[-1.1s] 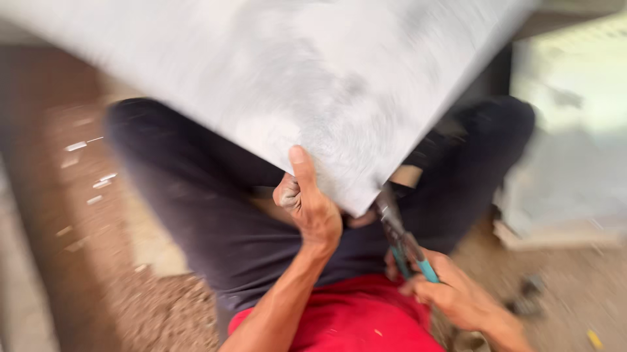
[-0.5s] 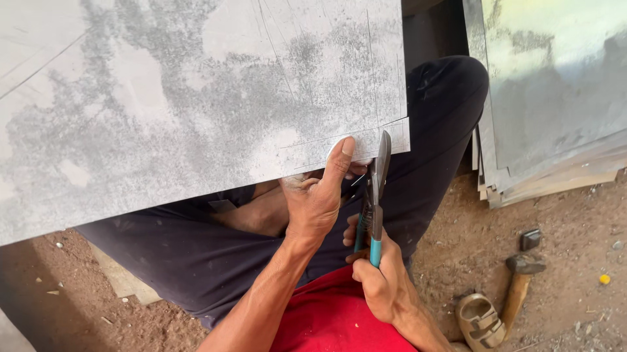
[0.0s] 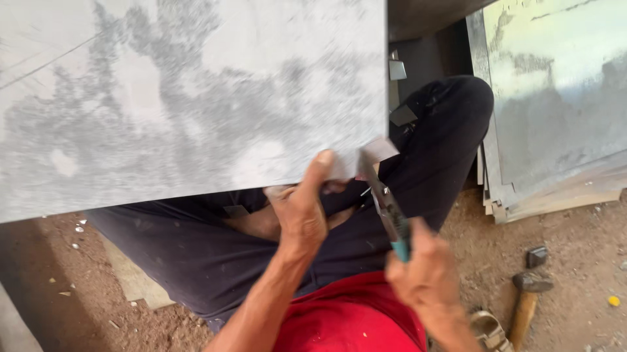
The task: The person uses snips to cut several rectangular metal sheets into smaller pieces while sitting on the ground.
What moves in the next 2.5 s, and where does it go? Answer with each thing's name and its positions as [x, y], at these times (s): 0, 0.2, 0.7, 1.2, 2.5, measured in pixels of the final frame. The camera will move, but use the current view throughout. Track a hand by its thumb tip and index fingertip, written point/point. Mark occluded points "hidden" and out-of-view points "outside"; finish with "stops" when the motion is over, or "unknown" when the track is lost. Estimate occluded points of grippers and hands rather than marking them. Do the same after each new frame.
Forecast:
large mottled grey metal sheet: [191, 93] [161, 103] [145, 98] [299, 53] [288, 90]
tin snips with teal handles: [388, 210] [384, 218] [370, 217] [302, 216] [426, 226]
left hand: [336, 155]/[337, 152] [356, 160]/[340, 152] outside [224, 178]/[230, 171] [428, 168]/[429, 163]
right hand: [395, 246]/[397, 230] [394, 256]/[390, 247] [376, 262]/[374, 263] [316, 282]/[296, 250] [413, 286]/[391, 252]

